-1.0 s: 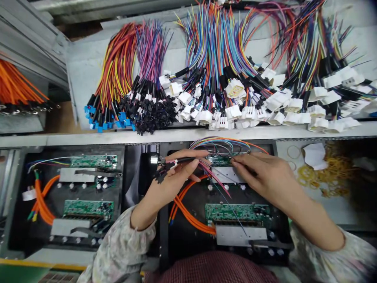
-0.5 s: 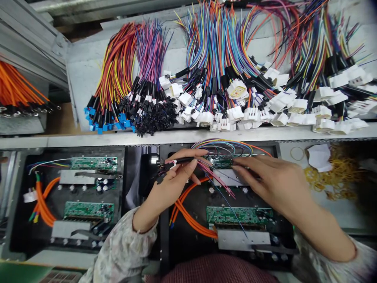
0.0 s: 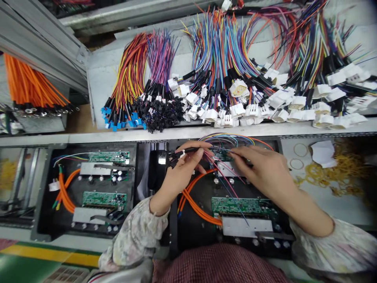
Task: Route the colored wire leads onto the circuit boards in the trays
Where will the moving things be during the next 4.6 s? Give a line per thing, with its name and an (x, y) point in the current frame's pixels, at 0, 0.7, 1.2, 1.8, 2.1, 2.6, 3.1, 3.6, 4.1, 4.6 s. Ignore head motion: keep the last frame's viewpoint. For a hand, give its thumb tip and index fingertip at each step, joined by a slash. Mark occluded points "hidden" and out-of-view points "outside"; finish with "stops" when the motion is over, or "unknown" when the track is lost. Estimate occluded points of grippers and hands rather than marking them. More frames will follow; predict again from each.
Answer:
pink and purple wire harness with black connectors: (197, 149) (196, 148) (196, 147) (196, 147) (194, 145) (195, 150) (194, 148) (195, 148) (193, 147) (206, 141)
left hand: (204, 150)/(209, 149) (205, 148)/(209, 146) (202, 146)/(206, 144) (201, 146)/(207, 143) (201, 145)/(206, 140) (201, 147)/(207, 144) (202, 146)/(207, 144) (202, 149)/(208, 146) (203, 147)/(206, 145) (191, 154)/(209, 141)
right hand: (233, 156)/(229, 154) (231, 155)/(226, 154) (238, 159)/(232, 157) (228, 155)/(224, 154) (229, 164)/(230, 158) (240, 156)/(238, 158) (235, 169)/(234, 167) (229, 154)/(226, 153) (230, 171)/(230, 171) (267, 153)/(260, 150)

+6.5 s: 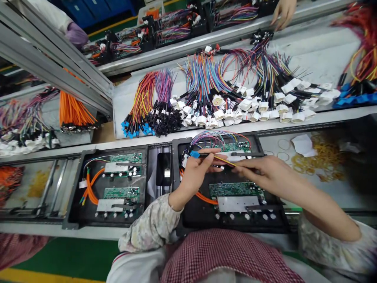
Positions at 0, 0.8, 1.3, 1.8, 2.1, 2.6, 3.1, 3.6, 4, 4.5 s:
red and yellow wire harness with blue connector: (209, 156) (187, 153) (188, 153) (184, 152) stops
left hand: (216, 154)/(221, 153) (194, 149)/(196, 146) (192, 148)/(194, 145) stops
right hand: (236, 168)/(233, 174) (212, 149)/(209, 149) (219, 157)/(220, 155) (260, 144)/(258, 145) (259, 144)/(255, 146) (259, 144)/(255, 146) (258, 156)/(251, 155) (268, 159)/(262, 160) (274, 153)/(269, 154) (257, 147)/(254, 149)

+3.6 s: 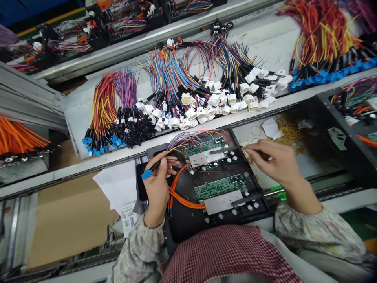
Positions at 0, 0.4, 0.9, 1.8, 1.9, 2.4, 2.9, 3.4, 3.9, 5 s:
red and yellow wire harness with blue connector: (160, 162) (159, 161) (158, 163) (159, 169) (159, 169) (159, 169) (165, 162) (168, 170) (140, 190) (140, 190)
black tray with two circuit boards: (209, 181) (209, 181) (209, 181) (209, 181) (209, 181) (209, 181) (209, 181) (209, 181) (209, 181) (194, 184)
left hand: (167, 158)/(167, 153) (167, 158)/(166, 153) (166, 158)/(166, 153) (167, 160)/(166, 157) (166, 160)/(166, 157) (167, 160)/(167, 157) (171, 162)/(174, 161) (182, 183)/(177, 168) (163, 218)/(170, 197) (155, 243)/(144, 221)
right hand: (242, 154)/(239, 154) (247, 147)/(243, 148) (232, 142)/(230, 144) (233, 142)/(229, 145) (232, 142)/(229, 145) (233, 140)/(230, 143) (241, 140)/(240, 143) (229, 143)/(225, 144) (254, 146)/(253, 140) unknown

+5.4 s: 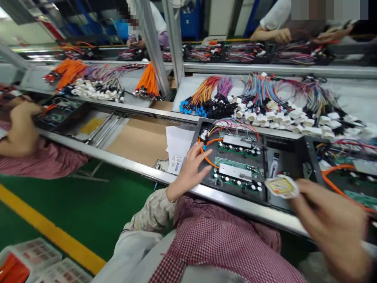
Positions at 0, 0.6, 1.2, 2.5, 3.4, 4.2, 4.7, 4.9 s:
wire harness with single white and yellow connector: (283, 187) (202, 147) (195, 151) (196, 149) (196, 151) (195, 149) (196, 148) (195, 146)
left hand: (211, 172)/(217, 152) (213, 148)/(215, 149) (205, 147)/(209, 144) (207, 144)/(210, 141) (206, 145)/(209, 144) (204, 143)/(206, 144) stops
right hand: (268, 193)/(261, 193) (230, 163)/(231, 173) (220, 158)/(219, 161) (234, 157)/(233, 158) (221, 158)/(218, 160) (221, 160)/(219, 161) (221, 157)/(220, 160) (224, 159)/(224, 164)

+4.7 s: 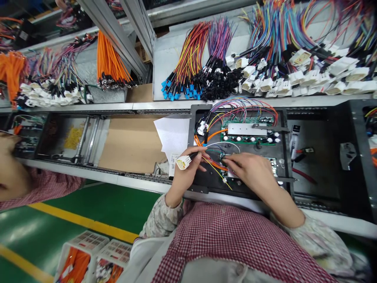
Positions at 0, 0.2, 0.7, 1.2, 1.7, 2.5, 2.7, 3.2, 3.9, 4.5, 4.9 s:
wire harness with single white and yellow connector: (193, 156) (192, 156) (191, 157) (191, 157) (191, 156) (201, 160) (201, 150) (199, 150) (208, 154) (208, 154) hidden
multicolored wire harness with several white connectors: hidden hidden hidden hidden hidden hidden hidden (265, 48) (258, 172) (220, 166) (201, 154)
left hand: (203, 154)/(205, 150) (202, 153)/(204, 150) (202, 154)/(204, 151) (202, 154)/(204, 152) (202, 154)/(203, 152) (190, 162)/(201, 150) (193, 161)/(201, 150) (192, 162)/(196, 149) (236, 183)/(235, 150) (241, 169)/(245, 167) (221, 155)/(223, 151)
right hand: (227, 160)/(226, 160) (232, 167)/(233, 169) (228, 161)/(225, 161) (226, 162)/(223, 162) (229, 169)/(230, 170) (226, 160)/(224, 161) (226, 163)/(225, 164) (264, 46)/(262, 49) (285, 163)/(262, 147) (251, 184)/(244, 189) (268, 172)/(269, 180)

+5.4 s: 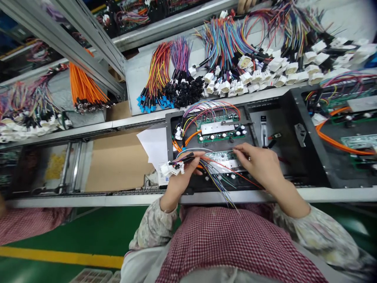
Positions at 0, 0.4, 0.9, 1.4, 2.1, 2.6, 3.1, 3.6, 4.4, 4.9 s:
multicolored wire harness with several white connectors: (187, 160) (186, 159) (186, 158) (183, 155) stops
left hand: (200, 158)/(203, 154) (200, 158)/(203, 154) (199, 157)/(203, 153) (195, 154)/(199, 151) (195, 153)/(198, 151) (194, 152)/(198, 149) (193, 153)/(197, 150) (192, 151)/(196, 149) (195, 151)/(198, 148) (195, 151)/(198, 146)
right hand: (236, 151)/(234, 151) (234, 152)/(231, 152) (233, 152)/(229, 151) (243, 154)/(243, 150) (257, 154)/(254, 154) (231, 163)/(230, 164) (214, 156)/(212, 157) (225, 168)/(228, 171) (226, 155)/(222, 154) (228, 155)/(222, 154)

